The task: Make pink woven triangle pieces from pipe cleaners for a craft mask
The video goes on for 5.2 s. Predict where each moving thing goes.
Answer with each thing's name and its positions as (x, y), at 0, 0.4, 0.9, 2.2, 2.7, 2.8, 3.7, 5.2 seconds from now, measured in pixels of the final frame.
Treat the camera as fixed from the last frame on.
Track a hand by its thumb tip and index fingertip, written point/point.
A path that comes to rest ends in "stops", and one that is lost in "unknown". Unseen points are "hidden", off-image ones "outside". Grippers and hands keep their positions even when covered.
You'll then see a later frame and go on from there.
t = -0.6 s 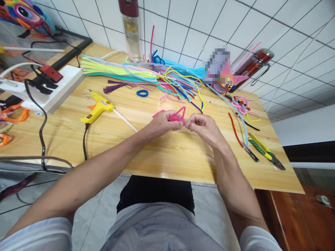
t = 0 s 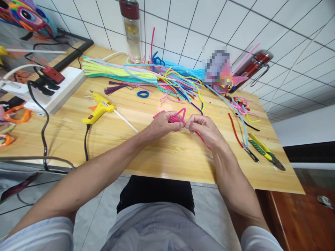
pink pipe cleaner triangle with long tail: (179, 117) (179, 116) (179, 117) (166, 105) (169, 107) (171, 109) (179, 115) (181, 120)
left hand: (185, 126)/(182, 124) (185, 125)/(182, 125) (183, 126)/(181, 126) (174, 110)/(171, 111) (176, 112)/(173, 113) (179, 114)/(176, 114) (181, 121)/(177, 118) (188, 128)/(180, 125)
right hand: (187, 127)/(187, 129) (187, 128)/(187, 129) (189, 129)/(188, 130) (242, 122)/(245, 124) (232, 120)/(235, 118) (225, 115)/(228, 111) (187, 121)/(186, 123) (183, 121)/(185, 124)

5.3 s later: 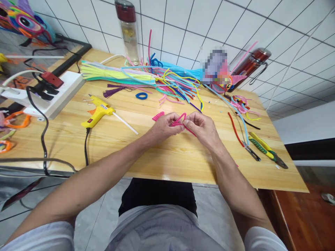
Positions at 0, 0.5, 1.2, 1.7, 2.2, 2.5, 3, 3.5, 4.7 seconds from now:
pink pipe cleaner triangle with long tail: (180, 121) (180, 120) (180, 121) (182, 120) (181, 117) (181, 117) (183, 124) (194, 119) (190, 117)
finished pink woven triangle: (158, 116) (158, 116) (158, 116) (158, 116) (158, 116) (158, 116) (158, 116) (161, 114) (187, 118)
left hand: (187, 129)/(179, 126) (187, 130)/(180, 127) (187, 130)/(180, 128) (188, 130)/(181, 124) (180, 116)/(179, 117) (179, 118)/(180, 117) (181, 121)/(183, 123) (161, 114)/(157, 111) (182, 112)/(189, 114)
right hand: (181, 121)/(185, 125) (182, 122)/(185, 125) (182, 122)/(185, 125) (184, 120)/(187, 123) (185, 123)/(186, 123) (185, 122)/(186, 122) (185, 121)/(187, 118) (197, 114)/(200, 115) (194, 111)/(195, 113)

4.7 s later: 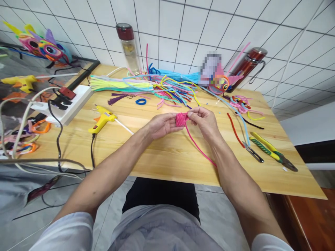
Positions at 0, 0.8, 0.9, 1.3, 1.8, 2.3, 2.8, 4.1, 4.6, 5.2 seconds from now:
finished pink woven triangle: (180, 120) (180, 121) (182, 119) (184, 117) (184, 118) (183, 115) (184, 116) (180, 123) (193, 113) (187, 117)
left hand: (176, 115)/(183, 116) (179, 114)/(184, 115) (182, 116)/(185, 112) (187, 126)/(185, 111) (189, 127)/(185, 113) (178, 113)/(184, 115) (184, 119)/(182, 109) (177, 111)/(180, 115) (179, 109)/(178, 118) (179, 111)/(179, 118)
right hand: (186, 113)/(189, 115) (185, 114)/(187, 115) (187, 114)/(190, 116) (188, 113)/(191, 114) (189, 115)/(191, 114) (189, 116)/(188, 113) (189, 112)/(192, 118) (186, 119)/(186, 119) (197, 112)/(199, 114) (191, 116)/(195, 119)

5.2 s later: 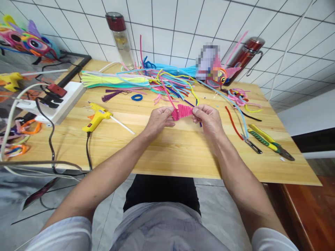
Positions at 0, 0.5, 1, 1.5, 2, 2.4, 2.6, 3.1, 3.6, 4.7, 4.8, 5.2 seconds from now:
finished pink woven triangle: (185, 111) (190, 108) (181, 117) (181, 117) (182, 116) (183, 115) (183, 116) (183, 114) (182, 117) stops
left hand: (177, 106)/(177, 113) (175, 108)/(176, 115) (176, 109)/(177, 115) (175, 109)/(179, 113) (175, 112)/(181, 114) (180, 111)/(182, 114) (184, 115)/(183, 116) (182, 111)/(182, 114) (180, 113)/(182, 116) (183, 117)/(177, 113) (182, 115)/(176, 112) (178, 111)/(175, 111)
right hand: (190, 109)/(193, 113) (196, 108)/(198, 110) (186, 113)/(188, 116) (186, 113)/(188, 116) (187, 111)/(190, 114) (187, 110)/(191, 114) (187, 110)/(191, 114) (188, 110)/(190, 109) (185, 111)/(185, 110) (185, 116)/(185, 113) (184, 117)/(184, 115) (188, 117)/(189, 116)

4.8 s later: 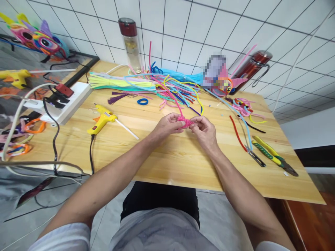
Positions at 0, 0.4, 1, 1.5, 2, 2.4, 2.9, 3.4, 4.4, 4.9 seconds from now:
pink pipe cleaner triangle with long tail: (183, 121) (184, 124) (186, 120) (195, 133) (190, 131) (191, 132) (191, 130) (192, 129) (190, 125) (190, 125)
finished pink woven triangle: (187, 123) (188, 124) (185, 133) stops
left hand: (188, 122)/(182, 119) (184, 118)/(181, 117) (184, 116)/(183, 114) (192, 133)/(192, 129) (193, 133)/(189, 129) (193, 130)/(188, 129) (190, 128)/(187, 128) (192, 127)/(189, 126) (190, 133)/(193, 120) (195, 134)/(192, 116)

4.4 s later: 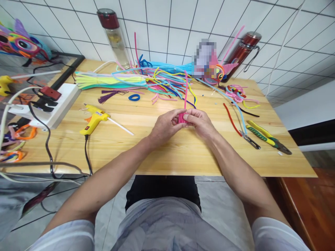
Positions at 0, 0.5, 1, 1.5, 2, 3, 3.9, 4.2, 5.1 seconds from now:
pink pipe cleaner triangle with long tail: (183, 117) (183, 116) (182, 120) (185, 124) (184, 123) (183, 123) (176, 113) (177, 113) (179, 114)
left hand: (184, 124)/(186, 111) (188, 125)/(184, 108) (184, 118)/(178, 119) (185, 123)/(181, 123) (185, 122)/(180, 123) (183, 120)/(179, 123) (176, 111)/(175, 114) (175, 111)/(174, 112) (180, 109)/(175, 111)
right hand: (181, 117)/(185, 119) (181, 116)/(186, 119) (180, 116)/(182, 116) (184, 113)/(187, 114) (183, 112)/(188, 114) (182, 112)/(188, 114) (184, 113)/(184, 119) (174, 119)/(179, 126) (176, 120)/(180, 124)

